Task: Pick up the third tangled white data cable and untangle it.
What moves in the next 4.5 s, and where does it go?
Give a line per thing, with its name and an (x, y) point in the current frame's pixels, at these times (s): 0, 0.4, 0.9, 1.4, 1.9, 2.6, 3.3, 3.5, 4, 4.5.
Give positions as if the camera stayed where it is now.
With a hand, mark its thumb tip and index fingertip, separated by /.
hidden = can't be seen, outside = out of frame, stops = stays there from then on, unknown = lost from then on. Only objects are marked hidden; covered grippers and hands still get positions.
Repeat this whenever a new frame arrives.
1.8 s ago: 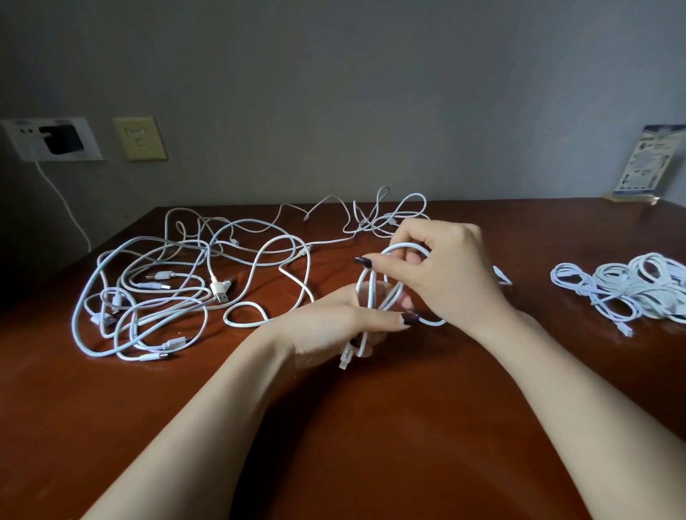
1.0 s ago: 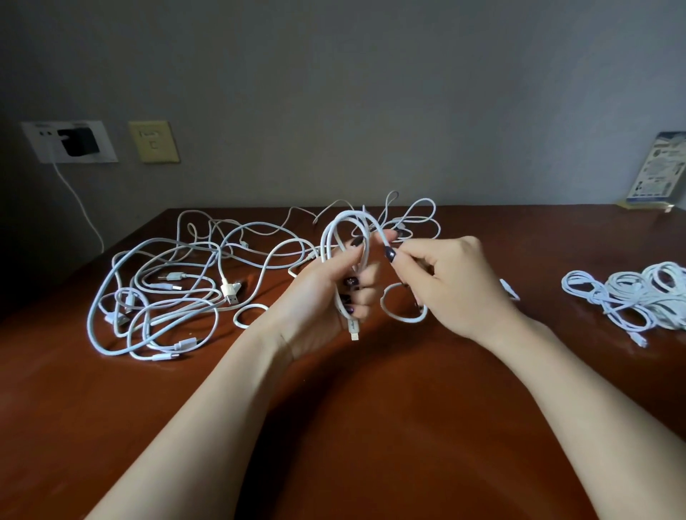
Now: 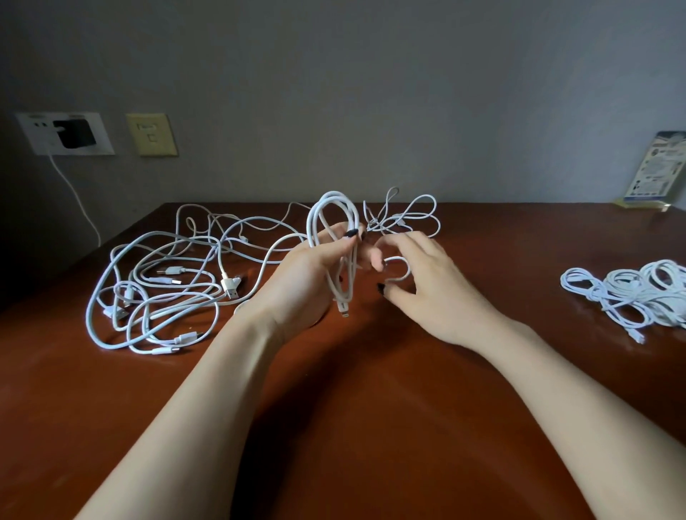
white data cable with slim plugs: (333, 244) (319, 234) (316, 235) (319, 235) (266, 233) (328, 244) (319, 252) (342, 262) (382, 296) (382, 282)
left hand: (358, 238)/(370, 242) (347, 222)/(355, 218) (316, 227)/(351, 221) (352, 216)/(360, 217) (283, 221)/(284, 218) (362, 228)/(368, 239) (353, 240)/(348, 250) (375, 248)/(372, 270) (382, 228)/(425, 289) (417, 285)/(429, 300)
right hand: (381, 282)/(373, 245) (356, 300)/(344, 246) (346, 302)/(350, 239) (354, 335)/(332, 310) (389, 276)/(397, 276) (399, 235)/(408, 244) (382, 256)/(401, 261) (366, 278)/(383, 283) (383, 245)/(402, 258) (399, 225)/(420, 224)

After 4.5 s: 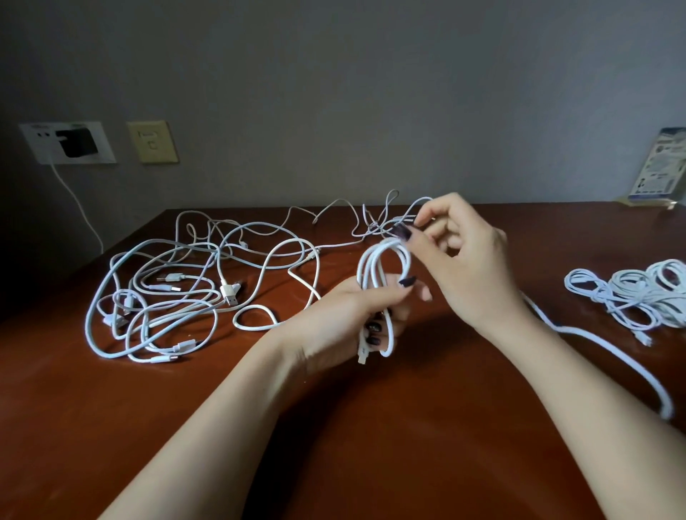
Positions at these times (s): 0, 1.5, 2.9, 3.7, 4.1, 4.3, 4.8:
white data cable with slim plugs: (381, 287) (342, 257) (284, 249) (383, 285) (382, 289) (382, 293) (388, 314)
left hand: (415, 290)/(429, 304) (367, 241)/(380, 244) (257, 196)/(293, 234) (382, 224)/(392, 274) (427, 323)/(413, 313) (410, 319)/(416, 314) (419, 312)/(426, 342)
right hand: (397, 229)/(417, 227) (385, 251)/(404, 288) (377, 284)/(406, 292) (384, 248)/(384, 257) (380, 252)/(391, 265) (383, 256)/(402, 271) (380, 262)/(421, 278)

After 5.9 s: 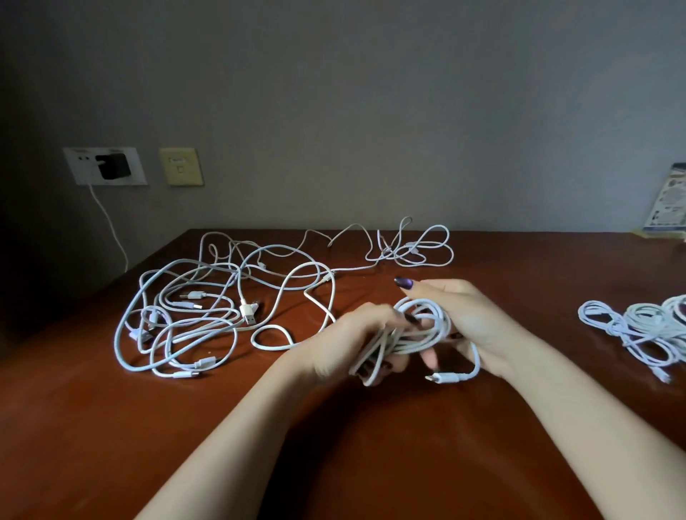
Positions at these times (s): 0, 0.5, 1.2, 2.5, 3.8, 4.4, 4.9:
white data cable with slim plugs: (405, 337) (389, 292) (354, 290) (375, 285) (370, 327) (413, 322) (400, 297)
left hand: (430, 324)/(434, 357) (364, 241)/(399, 318) (337, 252)/(328, 292) (356, 240)/(358, 294) (372, 283)/(351, 310) (400, 285)/(397, 317) (384, 290)/(381, 302)
right hand: (392, 289)/(403, 314) (394, 298)/(389, 314) (344, 354)/(358, 354) (393, 278)/(390, 288) (375, 324)/(381, 325) (401, 279)/(413, 285) (407, 275)/(393, 282)

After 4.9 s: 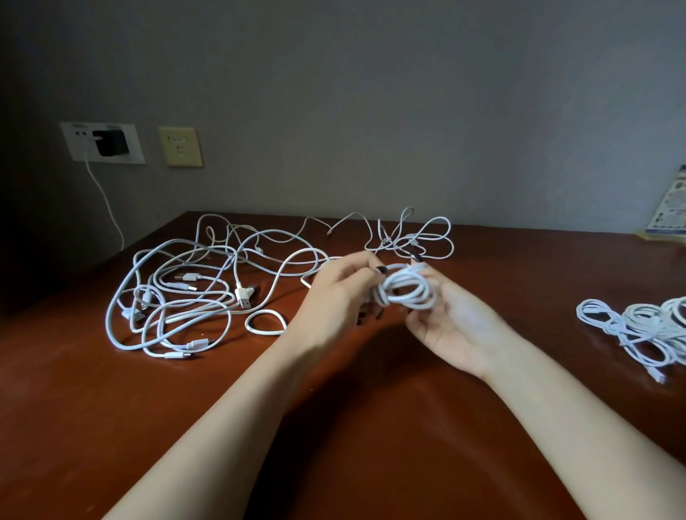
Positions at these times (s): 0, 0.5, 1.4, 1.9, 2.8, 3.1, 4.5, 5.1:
white data cable with slim plugs: (399, 287) (386, 281) (386, 276) (408, 284) (403, 277) (399, 289) (400, 285) (399, 279)
left hand: (383, 279)/(380, 291) (371, 268)/(368, 280) (371, 269)/(372, 278) (397, 289)/(398, 284) (386, 272)/(391, 284) (390, 282)/(400, 292) (377, 273)/(386, 282) (376, 266)/(399, 285)
right hand: (407, 266)/(393, 271) (397, 272)/(380, 278) (397, 275)/(388, 269) (415, 283)/(403, 276) (429, 277)/(402, 265) (430, 268)/(402, 266) (415, 282)/(414, 293) (412, 265)/(394, 277)

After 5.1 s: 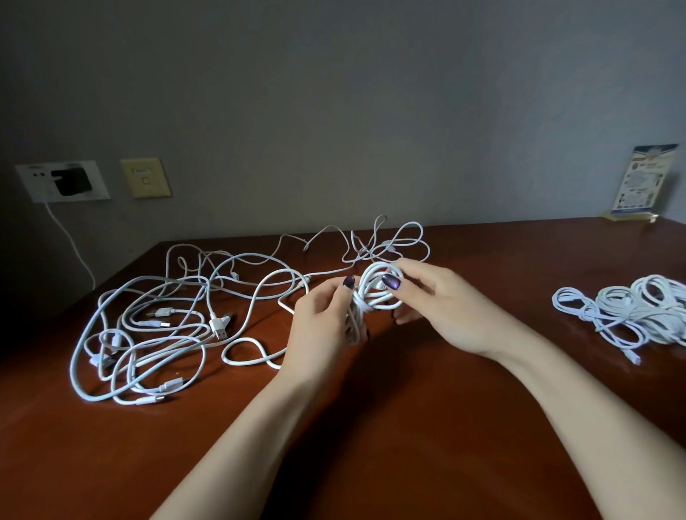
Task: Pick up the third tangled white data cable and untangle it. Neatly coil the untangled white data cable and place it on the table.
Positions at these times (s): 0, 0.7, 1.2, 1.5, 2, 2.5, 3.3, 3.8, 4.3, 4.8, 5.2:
white data cable with slim plugs: (371, 292) (370, 286) (370, 289) (373, 297) (376, 284) (378, 285) (385, 279) (493, 289) (537, 297) (547, 304) (556, 311)
thick off-white data cable: (266, 313) (266, 313) (266, 313) (266, 313) (266, 313) (266, 313) (266, 313) (266, 313) (266, 313) (266, 313) (283, 317)
left hand: (347, 281)/(372, 297) (383, 288)/(367, 278) (373, 290)/(380, 285) (378, 303)/(387, 293) (376, 304)/(379, 275) (370, 295)/(388, 277) (398, 315)/(393, 268) (387, 323)/(385, 282) (380, 319)/(387, 300) (338, 310)/(335, 289) (268, 295)/(266, 269)
right hand: (380, 277)/(366, 290) (385, 273)/(369, 281) (389, 278)/(366, 277) (389, 281)/(376, 296) (398, 266)/(392, 286) (400, 264)/(396, 285) (376, 282)/(366, 276) (483, 292)/(495, 285) (522, 300)/(543, 293) (429, 260)/(453, 251) (290, 306)/(307, 267)

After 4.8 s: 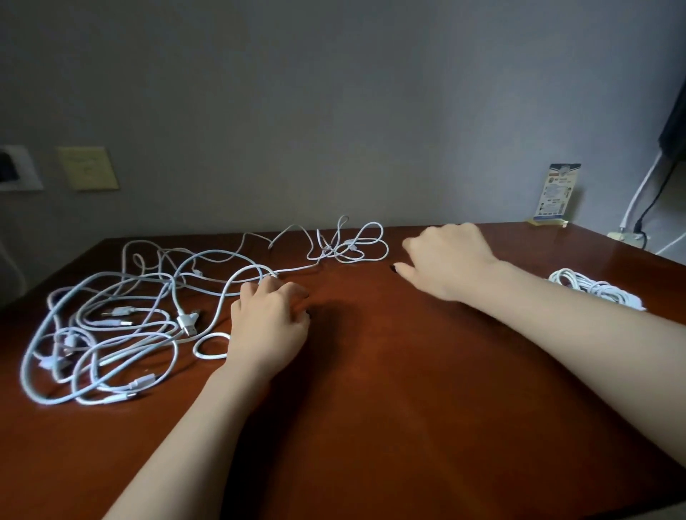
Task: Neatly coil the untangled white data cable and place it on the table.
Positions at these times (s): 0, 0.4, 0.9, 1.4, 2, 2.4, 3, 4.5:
thick off-white data cable: (225, 306) (254, 310) (286, 234) (366, 124) (300, 136) (283, 138) (338, 168) (402, 209)
tangled bunch of white cables: (107, 333) (107, 333) (102, 328) (146, 326) (132, 323) (108, 292) (125, 297) (182, 300)
left hand: (305, 303)/(302, 283) (237, 290)/(233, 265) (243, 280)/(250, 261) (198, 212)/(203, 249) (102, 152)/(54, 163) (24, 63)/(56, 71) (89, 66)/(137, 56) (161, 252)/(167, 251)
right hand: (388, 255)/(408, 247) (258, 300)/(272, 263) (259, 179)/(254, 196) (362, 75)/(347, 87) (303, 113)/(317, 141) (290, 134)/(311, 166) (308, 145)/(329, 176) (308, 171)/(329, 201)

